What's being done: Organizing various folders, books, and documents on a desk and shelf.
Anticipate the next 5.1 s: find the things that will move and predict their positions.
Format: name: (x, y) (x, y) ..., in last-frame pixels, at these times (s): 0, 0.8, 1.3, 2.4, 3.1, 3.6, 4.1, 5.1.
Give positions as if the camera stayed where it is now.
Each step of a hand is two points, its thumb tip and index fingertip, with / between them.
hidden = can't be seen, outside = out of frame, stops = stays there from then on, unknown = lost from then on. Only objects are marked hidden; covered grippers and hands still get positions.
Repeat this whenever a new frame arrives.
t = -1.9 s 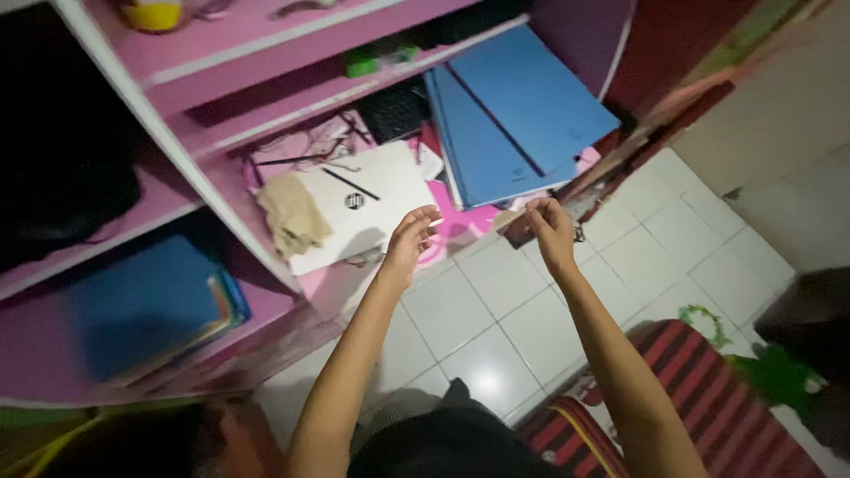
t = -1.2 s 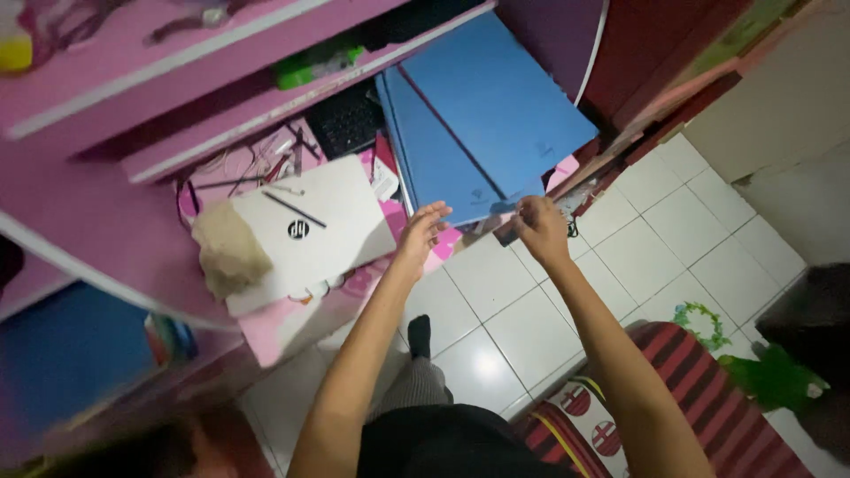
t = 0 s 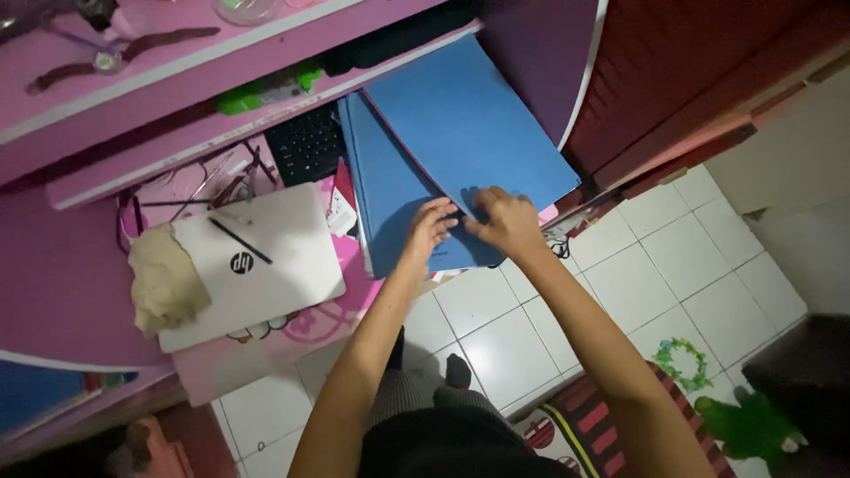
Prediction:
blue paper folder: (470, 134) (474, 130) (472, 127) (430, 191) (160, 359) outside (53, 400) (51, 320)
left hand: (438, 207)/(446, 200) (438, 209)/(443, 198) (435, 209)/(441, 198) (393, 256)/(388, 231) outside/(165, 446) outside outside (4, 424)/(16, 402)
right hand: (467, 222)/(478, 204) (475, 216)/(487, 203) (479, 213)/(491, 205) (501, 216)/(494, 212) (265, 364)/(249, 346) (159, 464)/(155, 451) (111, 409)/(110, 396) (136, 275)/(137, 270)

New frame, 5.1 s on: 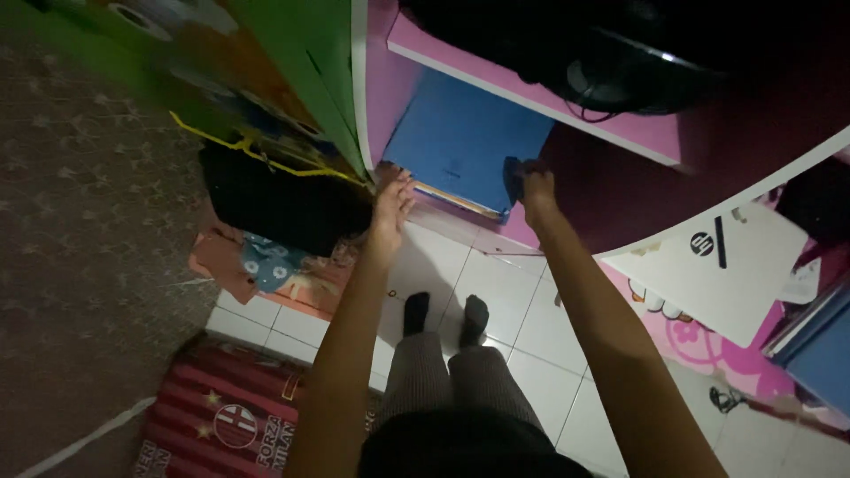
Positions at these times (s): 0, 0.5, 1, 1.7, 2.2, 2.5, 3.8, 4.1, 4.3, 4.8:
left hand: (399, 180)/(406, 171) (402, 176)/(400, 163) (404, 181)/(400, 164) (421, 180)/(429, 170) (607, 221)/(626, 218) (733, 319)/(751, 320) outside outside outside (846, 386)/outside
right hand: (533, 168)/(531, 163) (531, 169)/(537, 154) (520, 167)/(537, 150) (517, 185)/(530, 170) (654, 259)/(663, 249) (822, 409)/(828, 400) outside outside outside outside

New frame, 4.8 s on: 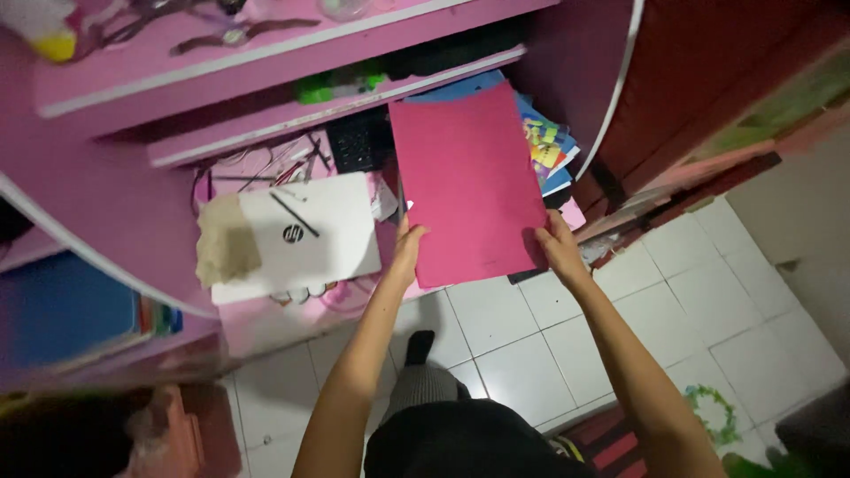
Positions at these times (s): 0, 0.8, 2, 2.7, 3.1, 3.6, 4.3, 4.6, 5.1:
pinkish-red paper folder: (469, 186) (255, 273) (94, 376) (108, 284) (120, 274) (99, 276) (64, 287) (92, 308) (92, 308)
left hand: (428, 227)/(423, 205) (256, 357)/(238, 334) outside/(83, 457) (65, 371)/(82, 360) (80, 352)/(79, 346) (42, 369)/(44, 358) (52, 370)/(54, 364) (35, 373)/(46, 353) (112, 356)/(117, 332)
right hand: (534, 229)/(531, 217) (364, 289)/(349, 267) (190, 360)/(179, 352) (184, 274)/(187, 260) (190, 267)/(186, 260) (169, 274)/(172, 266) (130, 290)/(115, 270) (126, 283)/(116, 270) (183, 293)/(177, 288)

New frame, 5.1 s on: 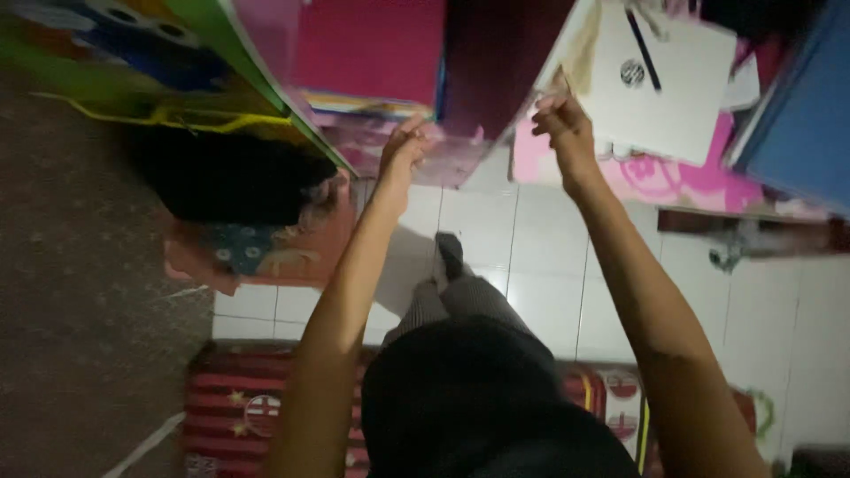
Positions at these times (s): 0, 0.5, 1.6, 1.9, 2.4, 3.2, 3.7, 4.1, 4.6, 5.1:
blue paper folder: (804, 106) (804, 106) (804, 106) (804, 106) outside outside outside outside outside (738, 173)
left hand: (417, 141)/(419, 117) (471, 186)/(476, 165) (756, 248)/(748, 226) (754, 214)/(750, 204) (741, 180)/(733, 164) (770, 172)/(758, 163) (828, 175)/(803, 156) (800, 194)/(789, 178) (743, 240)/(744, 217) (620, 261)/(612, 238)
right hand: (543, 117)/(541, 107) (618, 211)/(619, 206) outside outside outside outside outside outside (817, 263)/(819, 244) (754, 257)/(760, 232)

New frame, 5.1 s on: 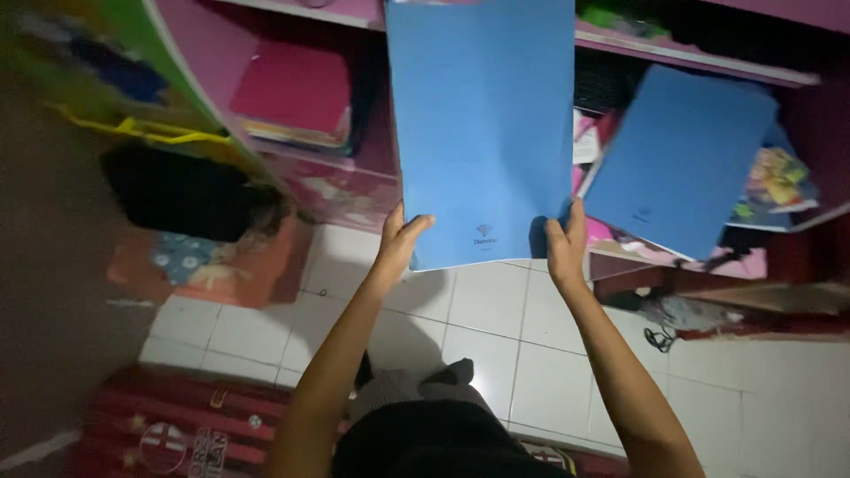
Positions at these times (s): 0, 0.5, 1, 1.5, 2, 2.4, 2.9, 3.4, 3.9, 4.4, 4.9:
blue paper folder: (483, 130) (310, 156) (286, 149) (308, 91) (317, 69) (310, 69) (306, 72) stops
left hand: (430, 217)/(431, 202) (279, 230)/(279, 218) (247, 197)/(256, 190) (263, 121)/(268, 111) (248, 88)/(253, 87) (254, 103)/(255, 102) (249, 108)/(252, 110) (263, 120)/(257, 117) (262, 122)/(268, 120) (287, 113)/(293, 113) (381, 153)/(391, 150)
right hand: (551, 222)/(556, 202) (390, 214)/(393, 198) (358, 190)/(360, 173) (363, 128)/(367, 120) (378, 97)/(380, 84) (362, 96)/(368, 77) (349, 98)/(360, 86) (347, 104)/(382, 81) (354, 94)/(362, 72) (397, 127)/(404, 117) (495, 198)/(502, 190)

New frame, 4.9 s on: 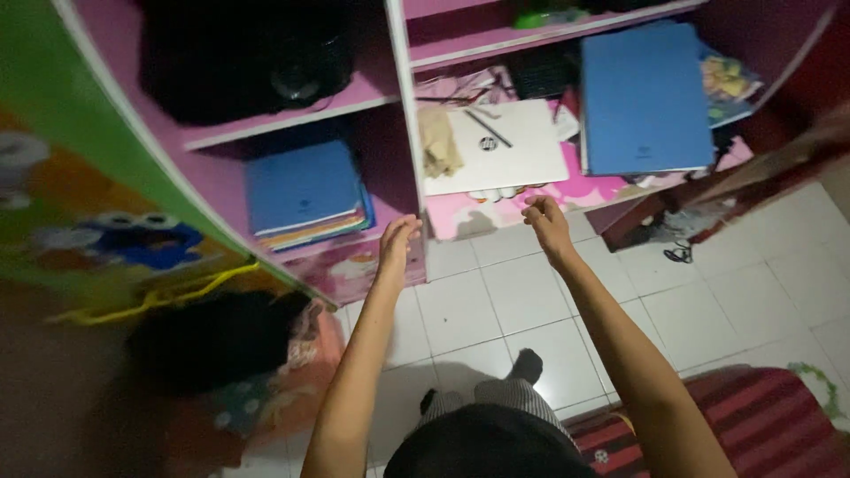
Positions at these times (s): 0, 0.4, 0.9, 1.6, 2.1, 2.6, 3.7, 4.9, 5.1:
blue paper folder: (645, 100) (645, 100) (645, 100) (630, 103) (643, 102) (646, 106) (636, 177) (458, 213) (454, 211)
left hand: (410, 223)/(414, 216) (523, 202)/(525, 198) (581, 181)/(579, 178) (577, 165)/(570, 164) (597, 152)/(588, 157) (631, 142)/(618, 141) (611, 222)/(601, 215) (417, 298)/(409, 272) (402, 309)/(396, 285)
right hand: (529, 209)/(527, 200) (633, 203)/(631, 194) (688, 181)/(687, 173) (689, 160)/(701, 145) (691, 159)/(704, 145) (694, 165)/(709, 160) (694, 205)/(689, 204) (520, 260)/(521, 262) (510, 264)/(511, 261)

